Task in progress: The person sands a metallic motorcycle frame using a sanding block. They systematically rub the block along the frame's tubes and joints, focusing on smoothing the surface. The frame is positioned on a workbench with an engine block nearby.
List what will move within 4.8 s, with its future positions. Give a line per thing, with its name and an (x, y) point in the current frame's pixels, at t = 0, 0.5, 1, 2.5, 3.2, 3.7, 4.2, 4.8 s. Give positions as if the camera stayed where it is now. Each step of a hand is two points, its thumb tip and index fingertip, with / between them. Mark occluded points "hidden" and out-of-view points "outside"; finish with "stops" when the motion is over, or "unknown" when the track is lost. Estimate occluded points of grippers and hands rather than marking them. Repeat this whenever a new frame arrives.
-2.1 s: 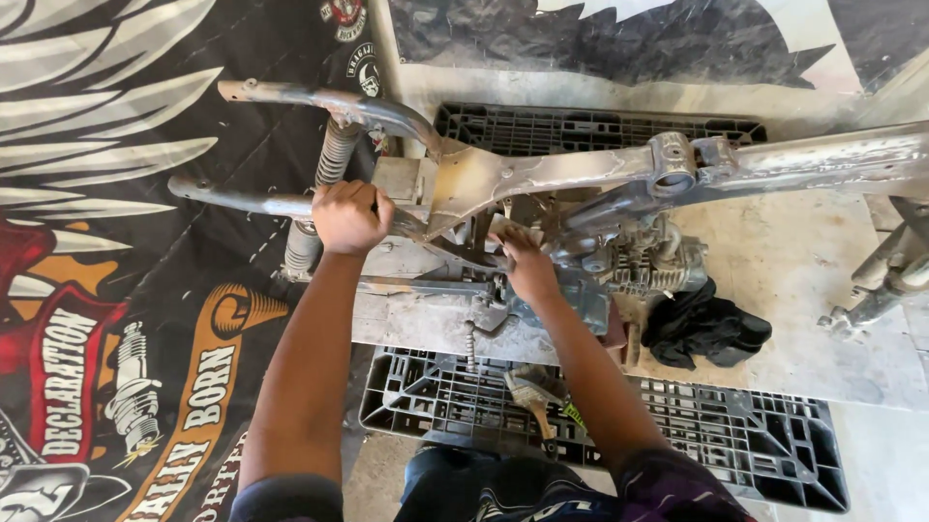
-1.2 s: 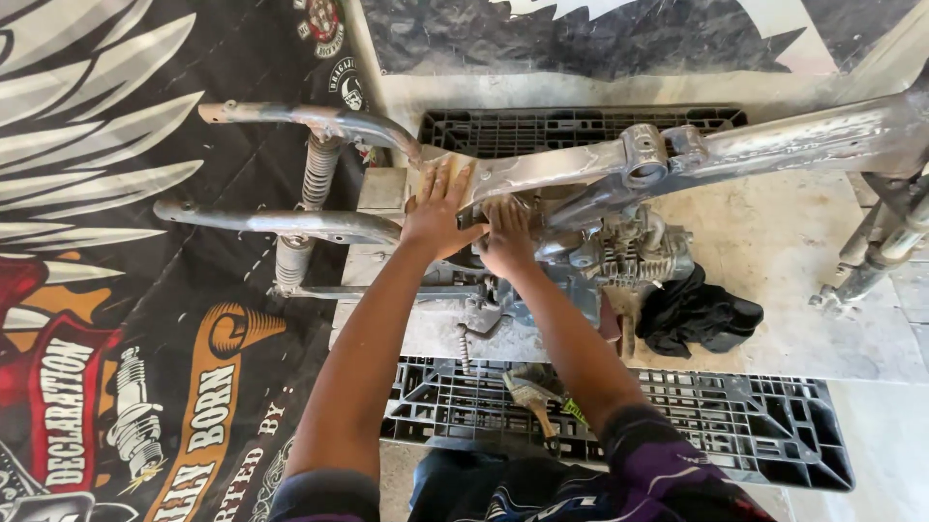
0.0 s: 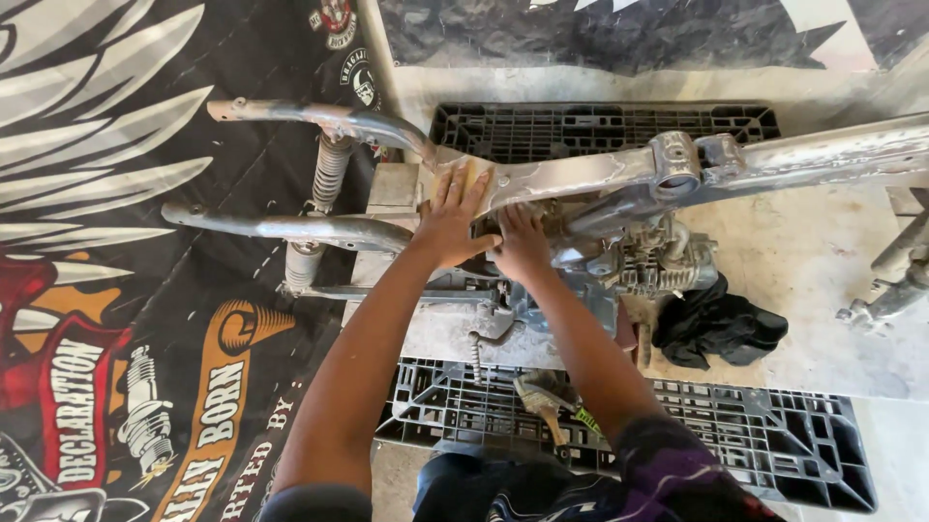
small grey sanding block: (517, 215) hidden hidden hidden (510, 237) (497, 258) (538, 248) (528, 223)
left hand: (501, 241)/(486, 173) (497, 236)/(484, 173) (488, 233)/(483, 172) (488, 209)/(479, 169) stops
right hand: (490, 245)/(499, 212) (488, 214)/(501, 211) (479, 212)/(501, 196) (476, 224)/(498, 190) (462, 272)/(494, 232) (468, 298)/(479, 255) (501, 274)/(514, 242) (492, 256)/(514, 222)

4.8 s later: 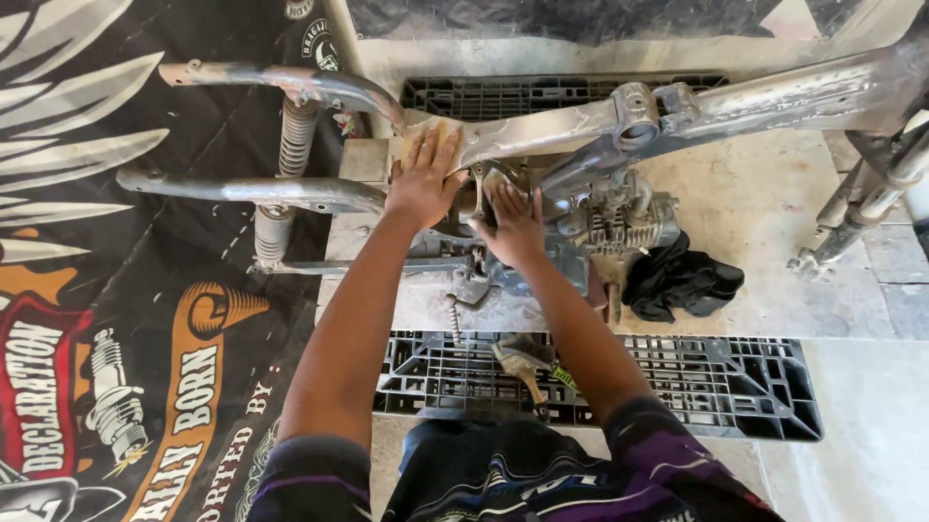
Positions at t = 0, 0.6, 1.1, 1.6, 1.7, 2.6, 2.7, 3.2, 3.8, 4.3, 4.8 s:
small grey sanding block: (502, 187) (505, 173) (497, 185) (487, 197) (489, 182) (486, 185) (485, 185) (484, 186) (479, 206) (486, 193) (487, 188)
right hand: (469, 221)/(489, 187) (481, 198)/(490, 181) (479, 185)/(500, 190) (485, 221)/(476, 199) (482, 228)/(481, 187) (486, 204)/(487, 149) (489, 184)/(490, 154) (488, 227)/(481, 181) (471, 229)/(457, 205) (486, 220)/(468, 188) (491, 219)/(476, 182)

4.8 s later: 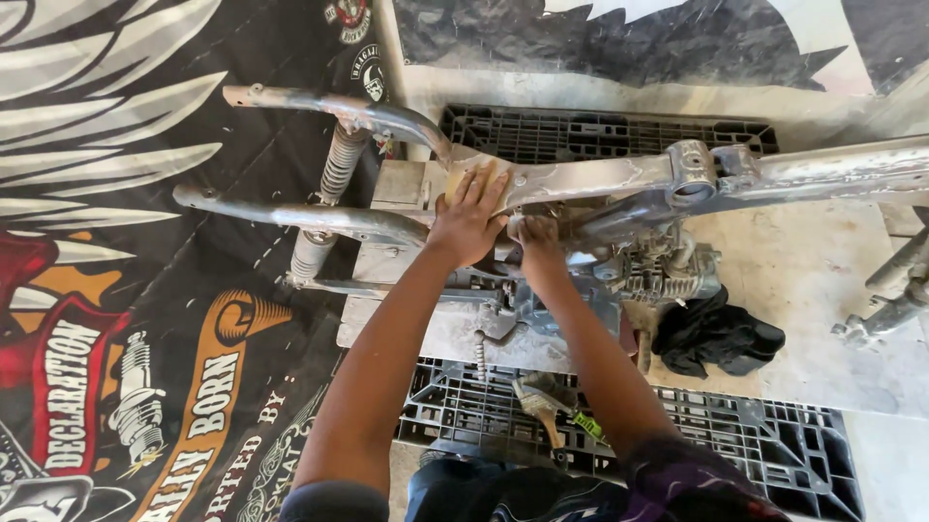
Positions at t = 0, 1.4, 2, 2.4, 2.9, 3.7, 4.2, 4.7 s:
small grey sanding block: (528, 226) hidden hidden (547, 249) (558, 252) (535, 264) (556, 265) (557, 267)
right hand: (529, 257)/(517, 219) (524, 210)/(525, 193) (528, 231)/(516, 206) (554, 278)/(534, 242) (558, 280)/(549, 247) (518, 305)/(534, 254) (530, 293)/(563, 256) (539, 279)/(554, 263)

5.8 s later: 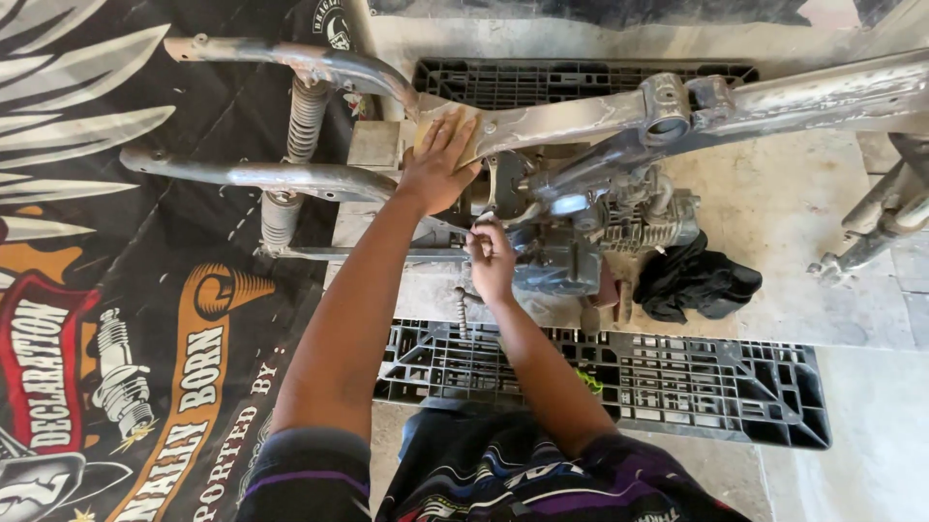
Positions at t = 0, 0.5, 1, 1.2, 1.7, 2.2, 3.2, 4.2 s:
small grey sanding block: (486, 228) (498, 228) (539, 210) (501, 223) (491, 227) (486, 226) (473, 223) (484, 208)
right hand: (472, 235)/(474, 230) (490, 230)/(491, 222) (529, 212)/(533, 211) (484, 238)/(484, 243) (477, 243)/(489, 212) (481, 248)/(475, 220) (457, 241)/(470, 218) (474, 223)/(466, 213)

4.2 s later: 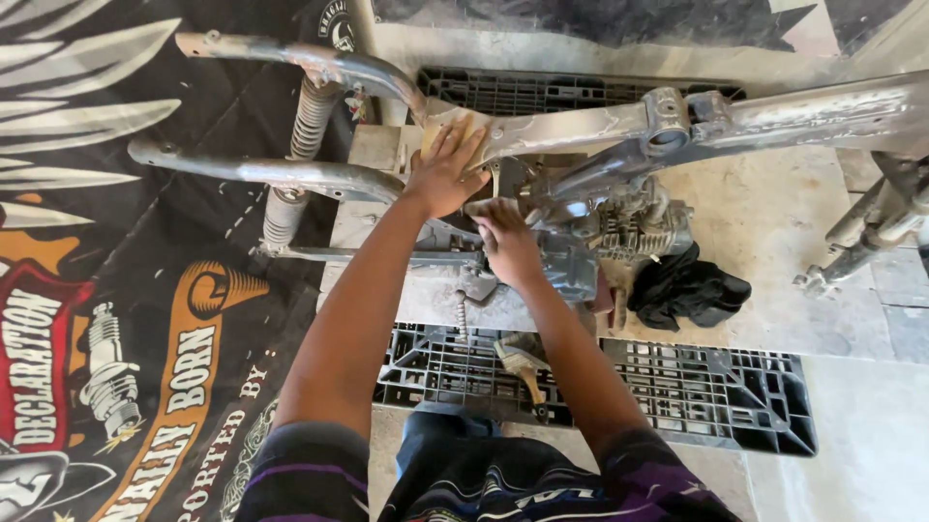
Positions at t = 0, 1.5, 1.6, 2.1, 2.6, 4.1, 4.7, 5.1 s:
small grey sanding block: (491, 212) hidden (501, 186) (491, 198) (489, 183) (481, 221) (496, 175) (496, 185)
left hand: (491, 173)/(486, 128) (487, 165)/(476, 134) (488, 164)/(477, 133) (486, 159)/(478, 134) (468, 148)/(470, 126) (492, 185)/(470, 122) (490, 185)/(476, 126) (485, 189)/(476, 125)
right hand: (481, 226)/(473, 217) (482, 189)/(479, 177) (488, 207)/(481, 190) (485, 222)/(482, 215) (483, 203)/(477, 196) (481, 236)/(474, 228) (480, 189)/(480, 187) (481, 179)/(486, 174)

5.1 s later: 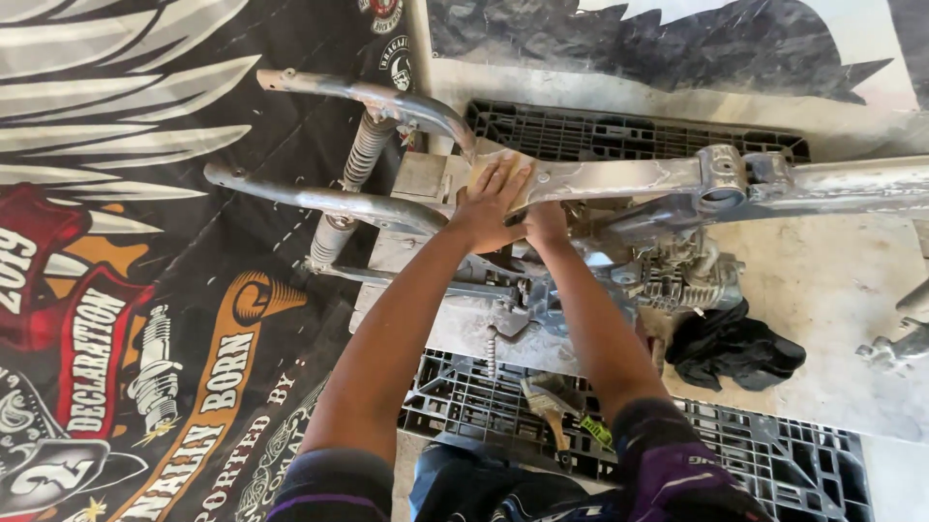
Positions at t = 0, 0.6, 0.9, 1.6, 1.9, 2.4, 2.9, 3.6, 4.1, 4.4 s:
small grey sanding block: (543, 226) (543, 243) (543, 251) (568, 245) (600, 224) (589, 225) (578, 227) (551, 246) (565, 205) (552, 230)
right hand: (527, 216)/(532, 212) (557, 204)/(559, 201) (520, 277)/(529, 257) (572, 263)/(567, 250) (591, 239)/(595, 223) (635, 212)/(641, 197) (574, 251)/(569, 231) (549, 267)/(538, 245) (553, 228)/(552, 210) (539, 252)/(537, 231)

